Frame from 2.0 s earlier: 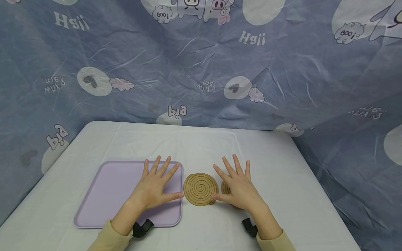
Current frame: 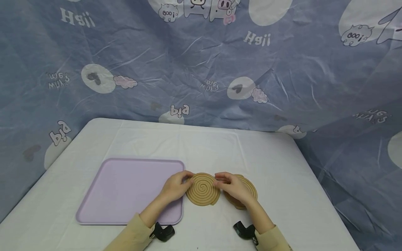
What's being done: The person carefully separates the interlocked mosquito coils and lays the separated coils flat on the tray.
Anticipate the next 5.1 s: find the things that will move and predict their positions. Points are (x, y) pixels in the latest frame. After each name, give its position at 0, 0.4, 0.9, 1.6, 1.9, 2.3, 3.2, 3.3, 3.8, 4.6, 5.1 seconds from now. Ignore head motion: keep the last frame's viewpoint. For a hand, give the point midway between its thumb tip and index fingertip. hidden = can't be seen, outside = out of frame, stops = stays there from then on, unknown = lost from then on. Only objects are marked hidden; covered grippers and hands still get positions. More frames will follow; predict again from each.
tan spiral mosquito coil: (202, 189) (203, 190) (204, 191) (206, 193) (206, 192) (205, 187) (205, 183) (204, 180) (204, 178) (207, 180) (205, 183)
tan spiral mosquito coil: (203, 189) (204, 190) (206, 191) (207, 193) (207, 192) (207, 187) (207, 183) (206, 180) (205, 178) (208, 180) (207, 183)
left hand: (198, 178) (199, 179) (200, 179) (200, 180) (200, 179) (198, 174) (209, 181) (209, 181) (208, 177) (210, 178) (210, 179)

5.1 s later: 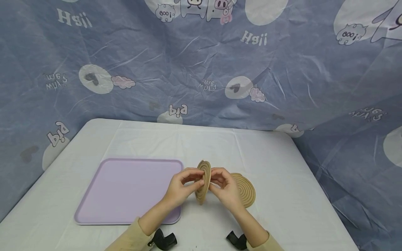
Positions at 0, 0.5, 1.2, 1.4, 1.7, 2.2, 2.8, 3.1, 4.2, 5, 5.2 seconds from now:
left hand: (208, 178) (207, 177) (208, 178) (208, 178) (207, 178) (206, 179) (207, 179) (206, 180) (204, 183) (202, 186) (203, 186)

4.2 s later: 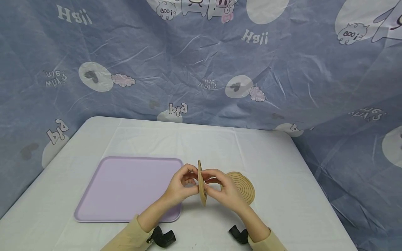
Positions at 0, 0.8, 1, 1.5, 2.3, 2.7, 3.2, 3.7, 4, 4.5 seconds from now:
tan spiral mosquito coil: (201, 183) (199, 184) (199, 185) (200, 185) (201, 185) (201, 185) (201, 188) (202, 190) (200, 194) (199, 192)
tan spiral mosquito coil: (202, 183) (203, 184) (203, 185) (203, 185) (203, 185) (204, 185) (205, 188) stops
left hand: (205, 181) (203, 184) (203, 185) (204, 184) (204, 183) (204, 180) (200, 174) (199, 174) (199, 178) (199, 175)
right hand: (207, 180) (210, 183) (210, 183) (211, 184) (210, 184) (211, 184) (212, 185) (213, 187) (213, 189) (210, 190)

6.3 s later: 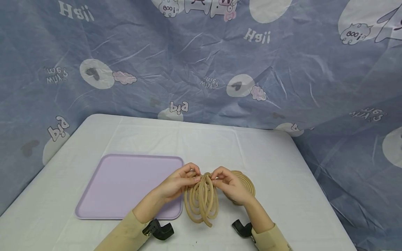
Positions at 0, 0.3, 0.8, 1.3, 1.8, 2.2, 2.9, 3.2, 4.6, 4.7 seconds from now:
right hand: (217, 181) (218, 181) (219, 181) (220, 180) (218, 183) (219, 183) (220, 183) (220, 184) (212, 175) (212, 177)

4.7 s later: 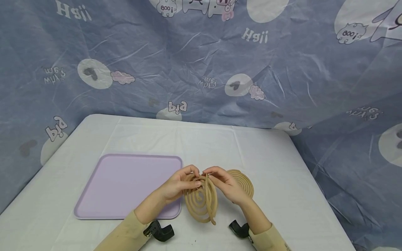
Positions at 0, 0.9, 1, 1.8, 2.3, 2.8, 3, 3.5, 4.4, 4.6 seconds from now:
tan spiral mosquito coil: (199, 199) (199, 202) (199, 202) (198, 200) (196, 197) (198, 203) (199, 203) (195, 197) (190, 195) (188, 189)
tan spiral mosquito coil: (211, 198) (211, 203) (212, 204) (212, 201) (212, 199) (210, 205) (210, 206) (214, 199) (217, 191) (216, 187)
left hand: (204, 182) (206, 184) (207, 185) (205, 183) (202, 180) (206, 184) (206, 185) (202, 179) (198, 176) (196, 172)
right hand: (211, 176) (215, 182) (215, 183) (218, 181) (218, 179) (217, 187) (217, 187) (220, 181) (221, 172) (222, 169)

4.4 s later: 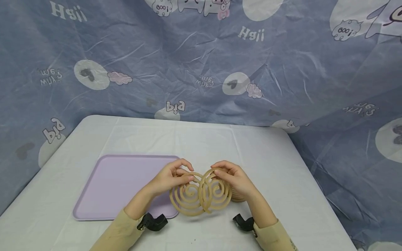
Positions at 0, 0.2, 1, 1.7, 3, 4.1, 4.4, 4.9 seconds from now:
tan spiral mosquito coil: (188, 194) (186, 188) (183, 171) (179, 159) (119, 164) (118, 169) stops
tan spiral mosquito coil: (215, 190) (214, 186) (214, 174) (217, 168) (172, 162) (162, 166) stops
left hand: (196, 175) (194, 171) (183, 155) (173, 150) (111, 159) (112, 163) (111, 163) (109, 160)
right hand: (219, 171) (220, 168) (227, 160) (232, 158) (186, 154) (178, 158) stops

